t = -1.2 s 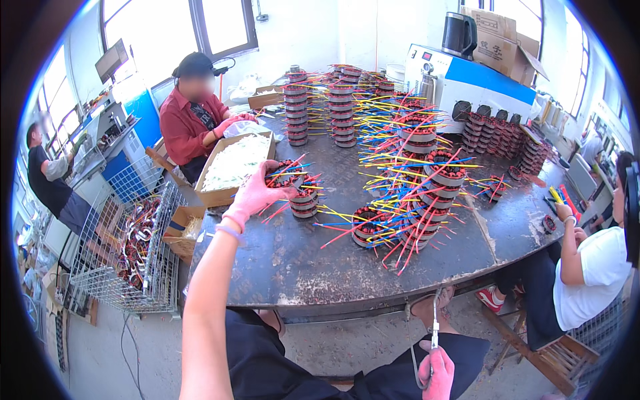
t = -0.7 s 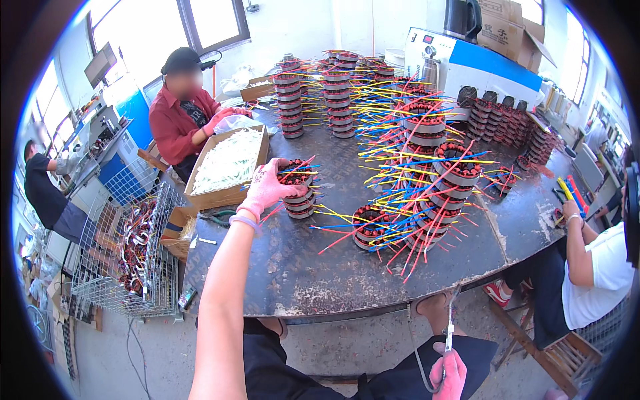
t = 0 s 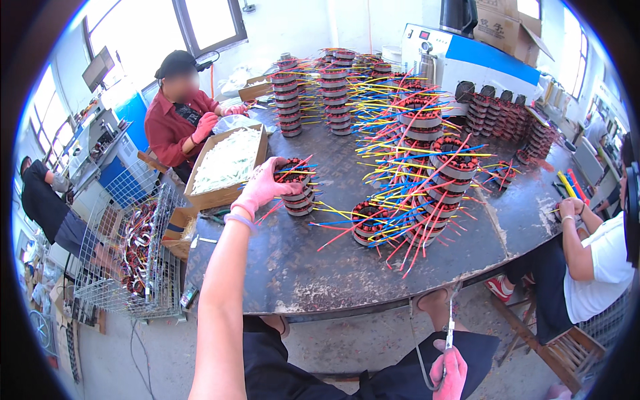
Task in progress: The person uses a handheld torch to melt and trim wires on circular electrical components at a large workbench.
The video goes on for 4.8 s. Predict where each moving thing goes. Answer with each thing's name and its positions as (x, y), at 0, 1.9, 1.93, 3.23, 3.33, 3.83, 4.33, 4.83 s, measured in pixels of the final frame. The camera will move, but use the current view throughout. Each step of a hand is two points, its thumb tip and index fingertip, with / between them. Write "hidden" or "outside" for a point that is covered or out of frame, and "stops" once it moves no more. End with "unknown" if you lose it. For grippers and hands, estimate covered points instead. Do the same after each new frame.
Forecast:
handheld gas torch: (450, 331) (458, 337) (459, 339) (350, 354) (349, 354) (345, 355) (340, 355) (339, 355)
wire-wound stator ring with colored leads: (370, 214) (369, 218) (368, 219) (296, 279) stops
left hand: (299, 190)/(286, 163) (374, 240)/(370, 189) (373, 241)/(368, 189) (297, 305)/(296, 257) (297, 305)/(296, 257) (293, 305)/(296, 257) stops
right hand: (448, 350)/(433, 347) (449, 359)/(440, 353) (450, 358)/(440, 352) (354, 373)/(345, 369) (353, 373)/(344, 370) (348, 374)/(339, 372) stops

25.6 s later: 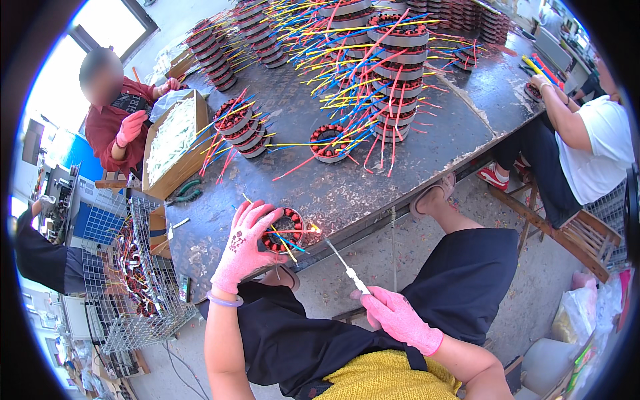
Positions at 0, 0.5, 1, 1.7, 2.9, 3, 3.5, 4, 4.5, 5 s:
handheld gas torch: (354, 276) (353, 275) (354, 275) (354, 275) (419, 255) (429, 251) (443, 237) (445, 233) (445, 236) hidden
wire-wound stator ring with colored leads: hidden (281, 230) (281, 230) (282, 230) (281, 252) (273, 244) (212, 113) (228, 106) stops
right hand: (364, 298)/(355, 300) (364, 297)/(355, 300) (364, 297)/(356, 300) (362, 297)/(352, 297) (428, 281)/(411, 279) (436, 276)/(418, 275) (450, 258)/(448, 282) stops

